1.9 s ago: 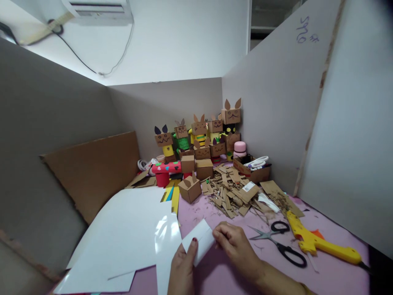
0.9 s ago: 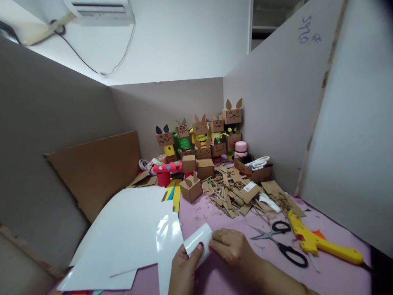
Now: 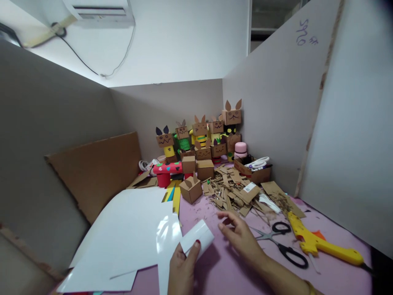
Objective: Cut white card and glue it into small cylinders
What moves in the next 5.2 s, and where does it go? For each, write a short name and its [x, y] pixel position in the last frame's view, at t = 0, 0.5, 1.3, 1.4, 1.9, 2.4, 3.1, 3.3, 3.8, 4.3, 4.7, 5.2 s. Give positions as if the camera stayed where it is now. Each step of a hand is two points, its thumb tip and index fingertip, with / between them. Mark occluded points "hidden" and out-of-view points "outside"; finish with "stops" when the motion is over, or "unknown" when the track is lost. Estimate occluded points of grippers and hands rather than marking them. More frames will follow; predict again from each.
white card cylinder: [198, 238] [207, 232] [211, 239] [213, 240] [217, 262] [212, 259] [213, 256] [213, 256] [213, 253] [223, 261] [224, 259] [223, 255]
left hand: [199, 239]/[197, 234] [208, 243]/[206, 238] [208, 255]/[210, 247] [210, 260]/[214, 251] [206, 260]/[209, 249] [203, 252]/[205, 250] [206, 253]/[210, 246] [207, 252]/[211, 246] [203, 259]/[210, 252] [214, 272]/[220, 262] [223, 279]/[229, 268] [214, 266]/[220, 259]
right hand: [218, 225]/[217, 223] [218, 219]/[221, 229] [216, 222]/[219, 234] [215, 224]/[218, 234] [213, 243]/[219, 247] [215, 254]/[211, 249] [217, 251]/[209, 256] [217, 251]/[209, 254] [217, 258]/[213, 244] [217, 227]/[225, 237] [217, 230]/[224, 237] [218, 223]/[224, 234]

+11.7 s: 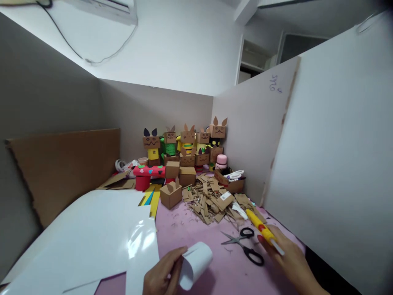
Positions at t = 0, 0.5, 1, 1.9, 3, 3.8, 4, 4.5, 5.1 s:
white card cylinder: [196, 264] [196, 266] [196, 267] [201, 268] [194, 247] [196, 245] [200, 242] [196, 245] [200, 239]
yellow hot glue gun: [264, 230] [264, 238] [268, 244] stops
left hand: [181, 263]/[186, 252] [181, 262]/[187, 254] [180, 267]/[188, 255] [183, 272]/[193, 260] [189, 255]/[176, 235] [187, 255]/[174, 233] [184, 253]/[172, 230] [185, 255]/[176, 234] [179, 247]/[176, 238]
right hand: [259, 239]/[258, 233] [275, 245]/[263, 226] [205, 263]/[206, 264] [204, 260]/[208, 260] [202, 250]/[196, 258] [202, 247]/[200, 258] [206, 242]/[205, 253] [204, 245]/[202, 253] [207, 240]/[207, 249]

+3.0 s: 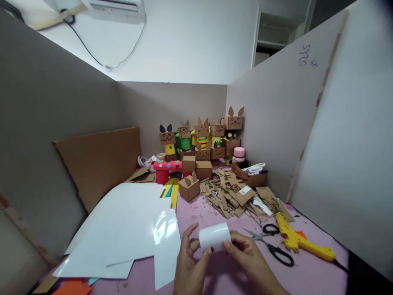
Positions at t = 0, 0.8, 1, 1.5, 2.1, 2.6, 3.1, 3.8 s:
white card cylinder: [215, 238] [217, 236] [220, 233] [217, 236] [220, 231] [217, 234] [212, 236] [211, 248]
left hand: [210, 245]/[196, 225] [208, 245]/[194, 223] [205, 243]/[192, 220] [206, 244]/[196, 224] [200, 237]/[196, 228] [204, 237]/[201, 230] [208, 253]/[200, 225] [203, 250]/[200, 230]
right hand: [223, 242]/[218, 249] [223, 239]/[222, 249] [227, 235]/[226, 245] [225, 237]/[223, 245] [228, 232]/[227, 241] [226, 234]/[225, 242] [222, 243]/[215, 243] [232, 263]/[224, 221]

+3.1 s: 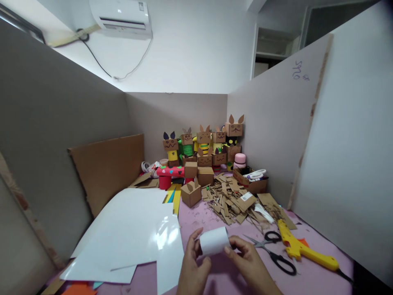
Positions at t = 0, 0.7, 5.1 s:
white card cylinder: [214, 241] [213, 253] [191, 211]
white card strip: [170, 252] [170, 252] [213, 269]
right hand: [223, 248]/[217, 248] [233, 267]/[225, 226] [215, 236]/[221, 251]

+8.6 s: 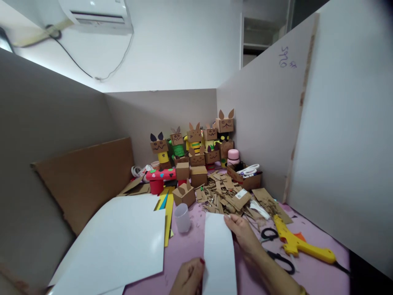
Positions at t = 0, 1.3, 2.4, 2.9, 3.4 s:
white card strip: [219, 254] [218, 264] [199, 262] [198, 259] [209, 252]
left hand: [205, 258]/[209, 279] [216, 284]/[221, 282] [194, 252]/[197, 253] [193, 247]/[200, 263] [212, 285]/[213, 263]
right hand: [223, 217]/[224, 229] [215, 225]/[218, 236] [211, 254]/[199, 259] [213, 250]/[200, 242] [213, 230]/[214, 242]

